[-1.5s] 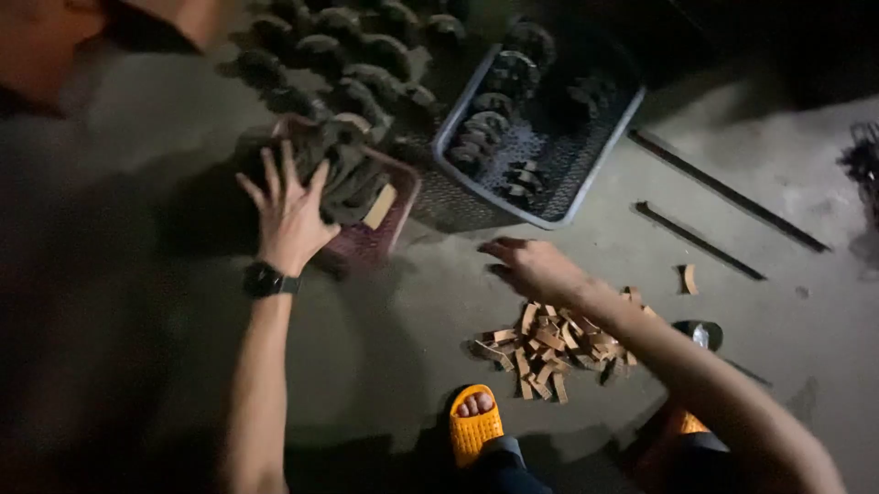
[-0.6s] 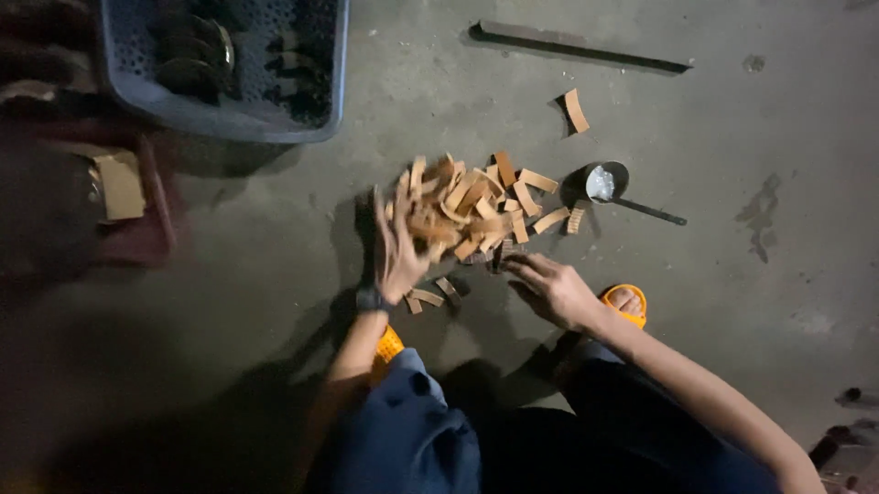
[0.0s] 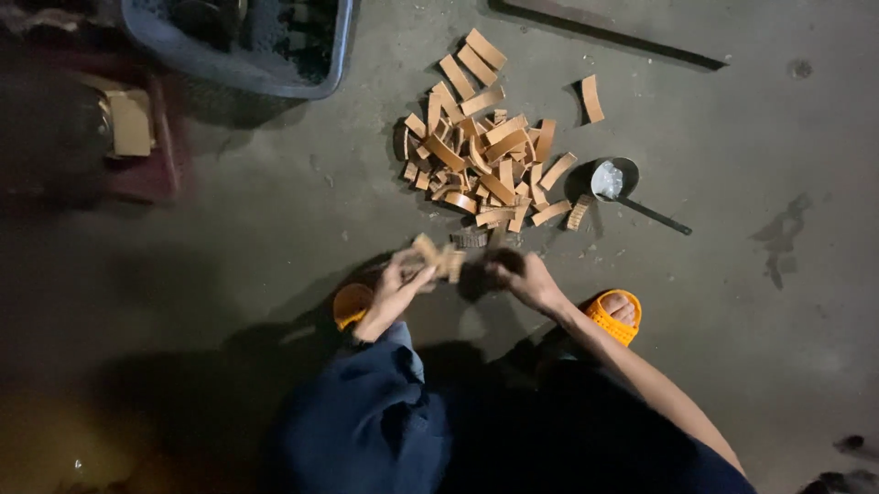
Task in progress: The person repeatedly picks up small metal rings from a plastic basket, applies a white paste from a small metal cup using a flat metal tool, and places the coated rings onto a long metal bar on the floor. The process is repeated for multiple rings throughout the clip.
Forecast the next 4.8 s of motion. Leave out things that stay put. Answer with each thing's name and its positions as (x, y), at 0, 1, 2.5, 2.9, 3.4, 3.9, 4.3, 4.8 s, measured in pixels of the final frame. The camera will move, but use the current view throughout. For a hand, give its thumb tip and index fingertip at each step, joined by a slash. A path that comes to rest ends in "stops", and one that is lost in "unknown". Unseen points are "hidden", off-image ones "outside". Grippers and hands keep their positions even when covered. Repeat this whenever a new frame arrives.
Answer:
flat metal spatula: (654, 215) (654, 215) (672, 166) (658, 136) (669, 160) (658, 161) (646, 162) (641, 167)
small metal cup of white paste: (613, 178) (613, 178) (625, 142) stops
pile of tan lining strips: (483, 151) (485, 155) (467, 163) stops
left hand: (436, 270)/(419, 251) (499, 218)/(492, 195) (631, 170)/(629, 108) (613, 167)/(624, 115) (608, 170)/(618, 116) (568, 163)/(566, 139) (371, 171)/(358, 174) (319, 58)/(302, 64)
right hand: (494, 271)/(488, 265) (541, 168)/(530, 140) (685, 184)/(688, 159) (697, 145)/(692, 149) (710, 176)/(712, 173) (686, 176)/(688, 174) (662, 184)/(653, 189) (647, 187)/(641, 187)

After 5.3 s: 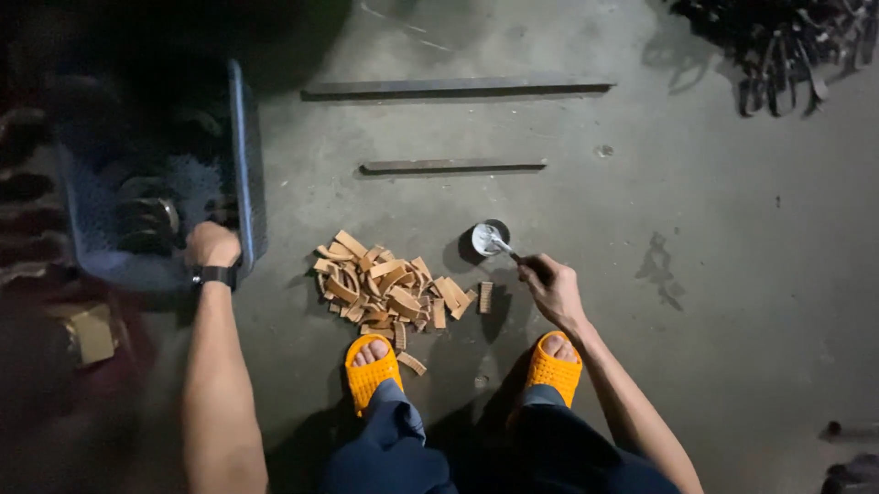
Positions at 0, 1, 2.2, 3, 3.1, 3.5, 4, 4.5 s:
flat metal spatula: (511, 252) (508, 258) (513, 255) (521, 277) (518, 279) (528, 275) (536, 275) (536, 275)
curved metal brake shoe: hidden (400, 210) (470, 164) (476, 261) (481, 263) (483, 272) stops
left hand: (225, 236)/(221, 241) (424, 244)/(408, 234) (467, 183)/(460, 179) (486, 297)/(478, 294) (490, 302)/(479, 300) (493, 307)/(481, 310) (496, 314)/(486, 317) (494, 315)/(481, 317)
right hand: (523, 268)/(519, 265) (519, 271)/(517, 269) (523, 269)/(520, 266) (538, 279)/(536, 272) (536, 280)/(531, 275) (550, 279)/(543, 274) (556, 282)/(553, 278) (554, 297)/(546, 289)

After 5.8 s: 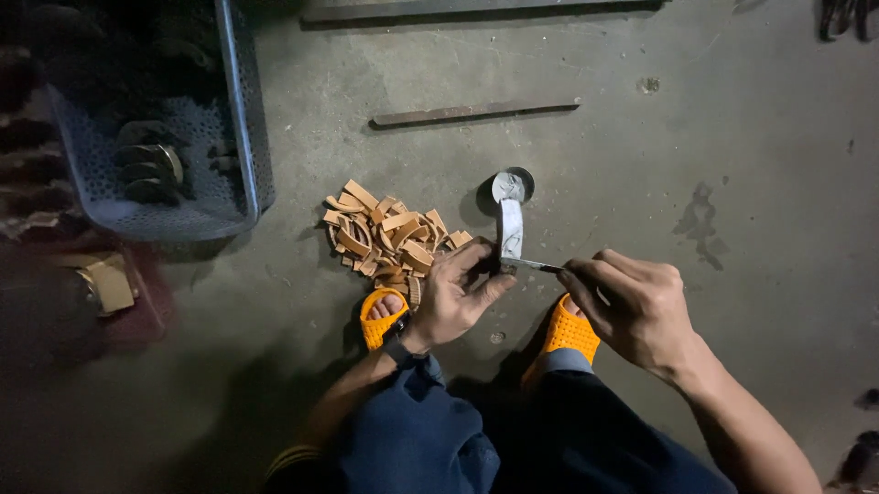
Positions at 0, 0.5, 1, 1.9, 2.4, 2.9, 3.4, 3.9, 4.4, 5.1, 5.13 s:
flat metal spatula: (541, 266) (550, 254) (571, 249) (622, 201) (619, 267) (645, 262) (622, 254) (539, 251) (534, 261) (532, 268) (532, 269)
curved metal brake shoe: (510, 233) (525, 248) (547, 264) (556, 228) outside outside (626, 5) hidden hidden hidden hidden
left hand: (518, 279)/(501, 277) (523, 292)/(509, 277) (523, 301)/(519, 285) (522, 266)/(514, 254) (631, 28)/(628, 18) (625, 24)/(614, 28) (400, 112)/(401, 120) (390, 309)/(384, 304) (425, 263)/(429, 249) (371, 274)/(372, 267) (379, 276)/(376, 268)
right hand: (564, 278)/(562, 276) (577, 261)/(571, 263) (592, 256)/(589, 263) (623, 220)/(621, 220) (623, 285)/(617, 282) (646, 279)/(639, 285) (627, 266)/(630, 264) (546, 264)/(550, 259) (539, 273)/(543, 267) (537, 280)/(542, 276) (537, 280)/(542, 276)

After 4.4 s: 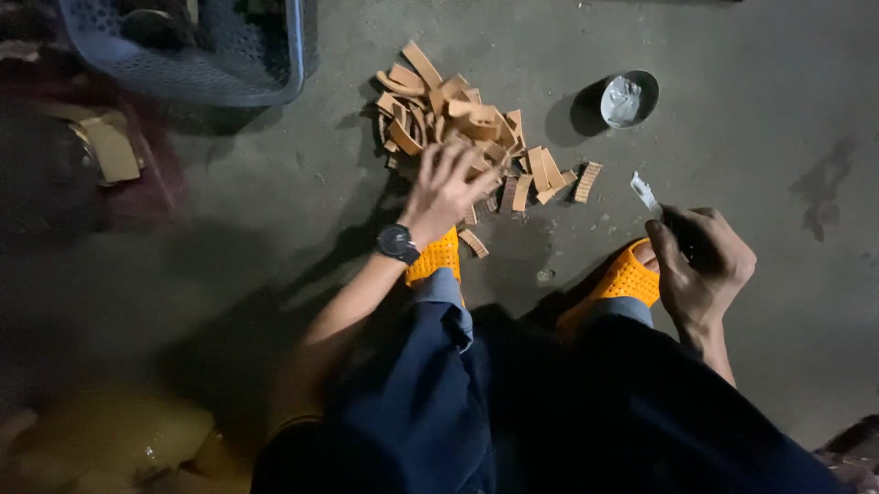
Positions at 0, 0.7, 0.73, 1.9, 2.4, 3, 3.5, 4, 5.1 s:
flat metal spatula: (651, 202) (645, 210) (645, 211) (629, 207) (625, 211) (633, 207) (636, 208) (642, 196) (697, 127)
tan curved lining strip: hidden hidden hidden hidden hidden hidden hidden (488, 200) (672, 90)
left hand: (484, 182)/(497, 166) (431, 186)/(433, 178) (439, 190)/(437, 180) (412, 204)/(392, 209) (505, 212)/(513, 189) (455, 190)/(455, 163) (475, 175)/(482, 167) (484, 219)/(493, 199) (635, 150)/(622, 139)
right hand: (654, 218)/(661, 212) (650, 227)/(656, 222) (649, 226)/(656, 221) (636, 228)/(641, 221) (631, 227)/(635, 221) (639, 223)/(644, 220) (641, 226)/(646, 219) (665, 216)/(670, 202) (714, 151)/(694, 173)

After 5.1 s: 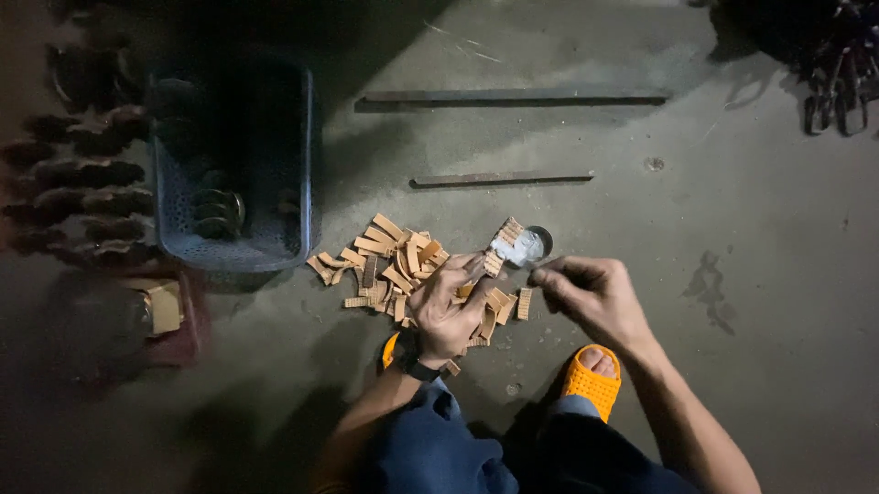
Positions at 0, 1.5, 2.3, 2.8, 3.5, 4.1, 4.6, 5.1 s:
flat metal spatula: (525, 262) (548, 257) (536, 264) (570, 249) (540, 222) (526, 268) (513, 259) (518, 274)
tan curved lining strip: (503, 246) (513, 255) (514, 258) (512, 299) (515, 262) (502, 254) stops
left hand: (496, 277)/(481, 272) (508, 281)/(490, 278) (511, 285)/(497, 281) (501, 287)/(512, 265) (502, 288)/(488, 273) (495, 279)/(478, 276) stops
right hand: (535, 274)/(534, 287) (572, 277)/(569, 286) (556, 281)/(551, 293) (565, 268)/(563, 265) (542, 245)/(536, 262) (534, 279)/(546, 308) (519, 269)/(524, 263) (540, 289)/(537, 291)

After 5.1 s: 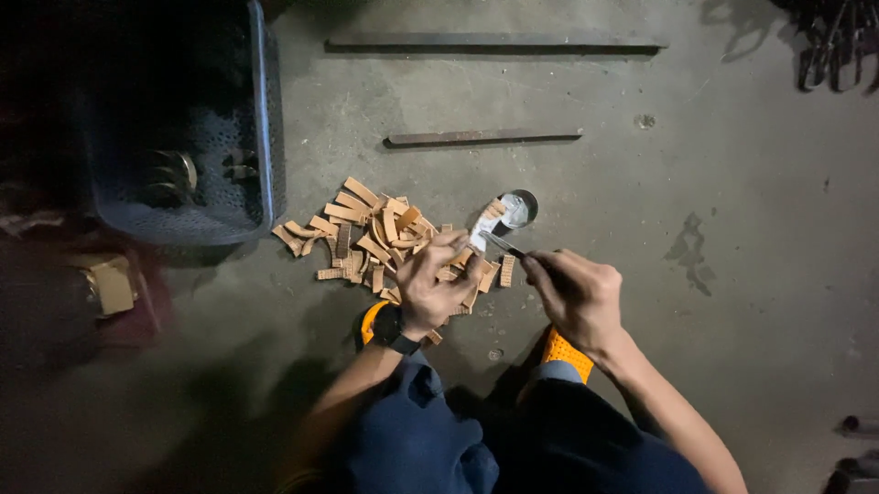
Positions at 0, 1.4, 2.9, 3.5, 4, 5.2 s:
flat metal spatula: (505, 246) (578, 265) (537, 232) (545, 228) (548, 235) (535, 235)
tan curved lining strip: (486, 226) outside hidden hidden hidden hidden
tan curved lining strip: (507, 270) (507, 270) (507, 270) (508, 274) (455, 240) (510, 241)
left hand: (476, 256)/(460, 253) outside (514, 232)/(508, 192) (507, 266)/(513, 261) (448, 254)/(441, 238) (517, 263)/(502, 258)
right hand: (529, 262)/(526, 264) (588, 279)/(582, 287) (544, 243)/(543, 247) (560, 234)/(563, 233) (559, 244)/(562, 239) (554, 253)/(548, 262)

